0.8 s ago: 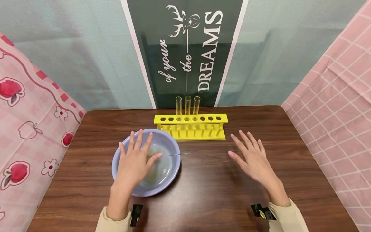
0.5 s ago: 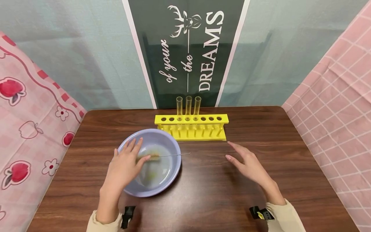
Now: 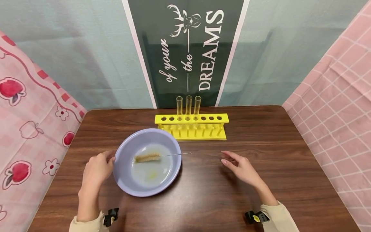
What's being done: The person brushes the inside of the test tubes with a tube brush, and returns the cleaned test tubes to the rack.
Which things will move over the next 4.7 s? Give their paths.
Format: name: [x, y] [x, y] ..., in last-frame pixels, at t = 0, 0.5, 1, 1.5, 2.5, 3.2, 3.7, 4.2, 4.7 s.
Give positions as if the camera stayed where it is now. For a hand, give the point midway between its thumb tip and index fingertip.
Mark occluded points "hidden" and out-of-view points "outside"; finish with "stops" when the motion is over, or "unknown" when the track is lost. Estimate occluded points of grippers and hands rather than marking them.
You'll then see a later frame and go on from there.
lavender plastic basin: [147, 162] [147, 163] [151, 163] [166, 164] [198, 164] [202, 164] stops
wire-handled tube brush: [158, 157] [158, 157] [158, 157] [158, 157] [203, 156] [207, 156] stops
left hand: [115, 156] [115, 159] [119, 162] [135, 165] [169, 163] [174, 162] [173, 160] [168, 145] [169, 126]
right hand: [227, 158] [226, 159] [227, 157] [231, 155] [242, 153] [246, 152] stops

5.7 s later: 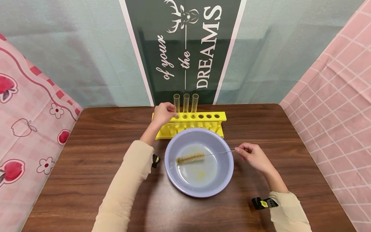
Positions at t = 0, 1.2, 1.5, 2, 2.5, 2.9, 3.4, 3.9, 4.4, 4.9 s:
wire-handled tube brush: [203, 155] [203, 155] [202, 155] [202, 156] [203, 156] [203, 156] [203, 156] [205, 155] [208, 155] [215, 146]
clear glass test tube: [177, 111] [176, 109] [175, 107] [172, 101] [164, 104] [155, 113] [152, 125] [152, 136] [153, 140] [154, 143]
left hand: [179, 112] [181, 110] [180, 109] [177, 103] [169, 107] [157, 116] [153, 131] [154, 140] [155, 143] [156, 146]
right hand: [242, 153] [241, 154] [241, 153] [240, 153] [241, 154] [241, 154] [242, 153] [245, 152] [247, 151] [258, 145]

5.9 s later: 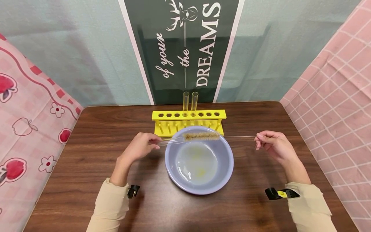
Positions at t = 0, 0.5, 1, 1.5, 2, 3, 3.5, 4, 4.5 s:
wire-handled tube brush: [217, 136] [217, 137] [218, 139] [218, 140] [217, 142] [214, 140] [212, 140] [208, 142] [209, 142]
left hand: [162, 145] [163, 145] [163, 146] [163, 146] [164, 146] [162, 140] [166, 140] stops
right hand: [263, 138] [262, 140] [263, 141] [262, 142] [260, 144] [257, 144] [254, 145] [250, 148] [250, 149]

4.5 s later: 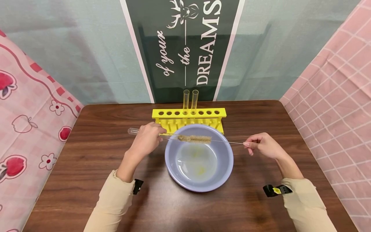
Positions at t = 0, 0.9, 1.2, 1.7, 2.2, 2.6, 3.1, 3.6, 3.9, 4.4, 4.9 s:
wire-handled tube brush: [209, 140] [207, 136] [205, 135] [198, 134] [194, 134] [189, 134] [180, 135] stops
clear glass test tube: [159, 135] [160, 133] [160, 132] [163, 133] [163, 133] [167, 134] [173, 136] stops
left hand: [166, 137] [166, 134] [167, 134] [170, 135] [169, 135] [172, 136] [174, 139] [180, 139] stops
right hand: [250, 147] [249, 142] [248, 142] [241, 140] [235, 139] [230, 140] [223, 142] [219, 142] [219, 143] [216, 140] [217, 140]

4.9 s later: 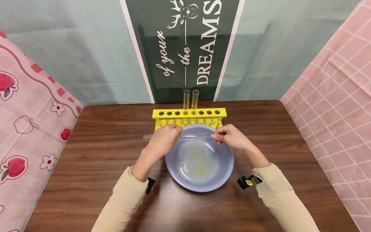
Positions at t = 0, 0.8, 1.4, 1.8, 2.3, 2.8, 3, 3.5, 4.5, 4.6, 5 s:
wire-handled tube brush: [180, 137] [182, 141] [184, 141] [183, 141] [184, 141] [199, 141] [200, 139] [199, 139] [205, 140] [209, 140] [216, 142]
clear glass test tube: [176, 137] [178, 141] [180, 141] [179, 142] [178, 142] [163, 141] [163, 139] [161, 140] [154, 140] [150, 140] [147, 141]
left hand: [181, 137] [182, 142] [182, 141] [181, 141] [180, 142] [166, 142] [166, 142] [164, 143] [155, 143] [151, 142] [148, 143]
right hand: [217, 140] [221, 143] [221, 143] [222, 143] [223, 144] [240, 143] [243, 143] [242, 144] [249, 145] [253, 145] [259, 147]

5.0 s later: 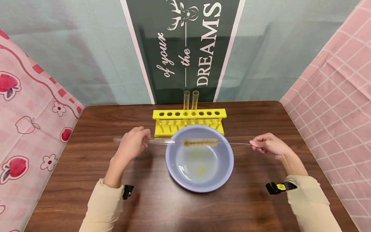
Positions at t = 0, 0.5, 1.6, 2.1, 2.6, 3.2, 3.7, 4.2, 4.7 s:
wire-handled tube brush: [216, 142] [213, 143] [212, 142] [212, 141] [211, 141] [208, 142] [209, 141] [209, 141] [203, 142]
clear glass test tube: [147, 141] [152, 142] [151, 142] [153, 142] [155, 142] [153, 143] [152, 144] [153, 144] [156, 144]
left hand: [149, 143] [154, 144] [154, 145] [156, 145] [157, 145] [156, 146] [156, 146] [157, 146] [160, 147]
right hand: [258, 147] [255, 147] [255, 147] [254, 146] [251, 146] [249, 145] [250, 146] [250, 147] [244, 147]

